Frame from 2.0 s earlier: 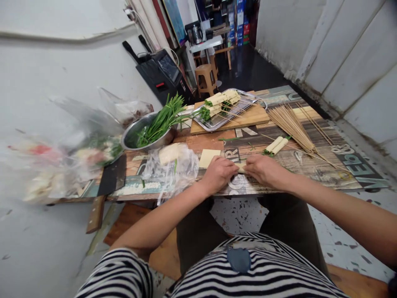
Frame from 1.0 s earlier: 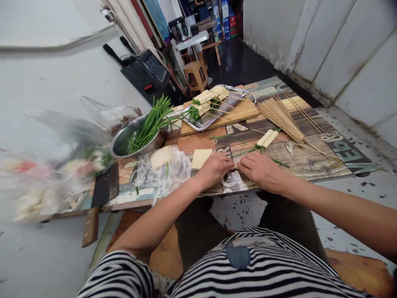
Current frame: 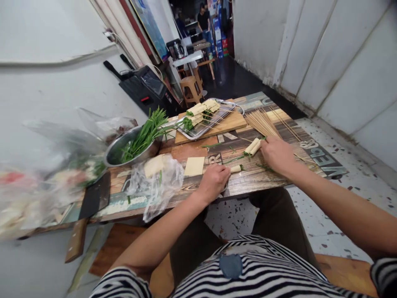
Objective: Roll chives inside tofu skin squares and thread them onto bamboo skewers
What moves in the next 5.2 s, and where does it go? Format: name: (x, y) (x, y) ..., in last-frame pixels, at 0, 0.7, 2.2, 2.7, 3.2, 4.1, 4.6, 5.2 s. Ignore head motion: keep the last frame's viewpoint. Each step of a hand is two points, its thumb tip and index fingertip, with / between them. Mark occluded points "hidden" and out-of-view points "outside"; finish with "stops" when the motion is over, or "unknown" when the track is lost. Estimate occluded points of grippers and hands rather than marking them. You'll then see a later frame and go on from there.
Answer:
tofu skin chive roll: (233, 170) (232, 168) (232, 168) (232, 167) (231, 166) (247, 140) (244, 143) (244, 143)
bamboo skewer with tofu rolls: (254, 147) (255, 175) (246, 188) (241, 181) (238, 174) (253, 144) stops
left hand: (231, 173)/(230, 173) (231, 172)/(229, 175) (231, 171)/(229, 176) (230, 170)/(231, 175) (237, 178)/(231, 174) (255, 150)/(251, 142) (232, 188)/(231, 172) (209, 204)/(213, 192)
right hand: (263, 146)/(263, 148) (272, 180)/(264, 177) (259, 194)/(255, 194) (253, 183)/(255, 190) (248, 179)/(249, 183) (278, 156)/(277, 159) (266, 158)/(266, 160) (202, 175)/(204, 174)

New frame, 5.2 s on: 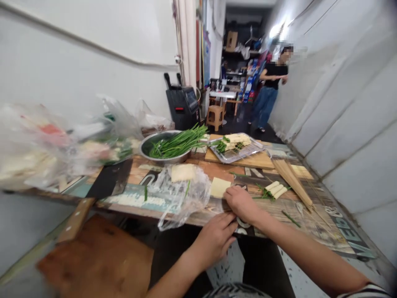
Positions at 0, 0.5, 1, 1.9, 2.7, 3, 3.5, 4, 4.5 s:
tofu skin square: (220, 188) (229, 193) (236, 197) stops
small bunch of chives: hidden hidden hidden (176, 143) (173, 138) (182, 137) (166, 142) (169, 139) (170, 138)
left hand: (235, 237)/(242, 224) (232, 225)/(235, 211) (229, 231)/(229, 218) (173, 198)/(180, 190) (163, 143)/(165, 148) (132, 141)/(137, 142) (166, 143)/(167, 146) stops
right hand: (227, 200)/(227, 201) (241, 202)/(238, 204) (197, 157)/(199, 159) (177, 142)/(181, 142) (180, 137)/(185, 137) (188, 138)/(193, 138) (170, 141)/(174, 142) (173, 141)/(173, 138) (177, 141)/(179, 141)

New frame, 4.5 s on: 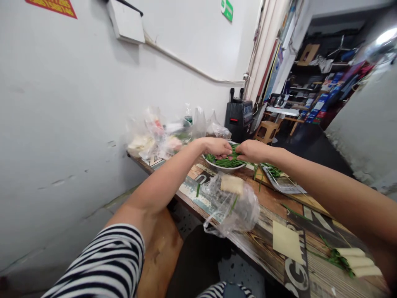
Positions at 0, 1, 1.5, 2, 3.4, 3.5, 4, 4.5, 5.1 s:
small bunch of chives: (234, 151) (343, 211) (304, 190) (327, 200) (297, 223) (296, 221) (261, 169) (226, 138) (228, 141)
left hand: (233, 156)/(231, 160) (300, 172)/(293, 185) (299, 177)/(300, 183) (323, 184)/(317, 183) (321, 223)/(316, 217) (313, 218)/(307, 214) (265, 165)/(262, 168) (229, 131)/(229, 136) (231, 132)/(231, 134)
right hand: (239, 157)/(238, 156) (335, 184)/(341, 189) (309, 180)/(316, 184) (332, 187)/(344, 202) (306, 205)/(318, 219) (302, 201)/(316, 216) (260, 156)/(270, 161) (230, 130)/(234, 129) (231, 129)/(233, 131)

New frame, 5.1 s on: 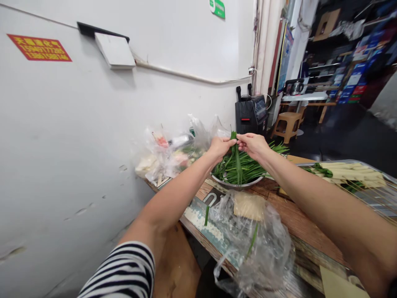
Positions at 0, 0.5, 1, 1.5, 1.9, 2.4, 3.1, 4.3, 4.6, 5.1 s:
tofu skin square: (342, 286) (342, 286) (342, 286) (342, 286) (344, 289) (342, 289) (333, 284) (331, 283) (330, 282) (333, 285)
small bunch of chives: (234, 151) (234, 148) (311, 176) outside outside outside outside outside outside outside
left hand: (238, 140)/(237, 143) (237, 146)/(238, 152) (312, 198)/(303, 207) outside outside outside outside outside outside outside
right hand: (236, 135)/(239, 138) (247, 151)/(245, 134) (314, 187)/(318, 192) outside outside outside outside outside outside outside

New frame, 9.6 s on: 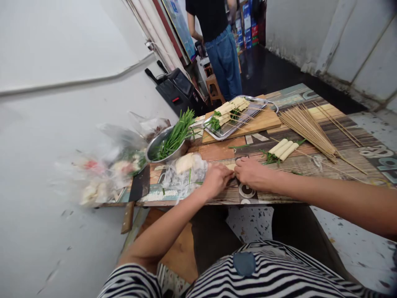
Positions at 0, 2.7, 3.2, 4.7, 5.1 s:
tofu skin chive roll: (278, 146) (278, 146) (278, 146) (253, 173) (252, 172)
bamboo skewer with tofu rolls: (285, 150) (285, 150) (287, 150) (259, 179) (258, 178)
tofu skin square: (231, 168) (239, 163) stops
left hand: (235, 174)/(233, 179) (238, 167)/(239, 167) (239, 166)/(238, 169) stops
right hand: (239, 176)/(241, 177) (256, 154)/(256, 155) (308, 157)/(311, 159) (285, 191)/(281, 188) (283, 189)/(279, 187)

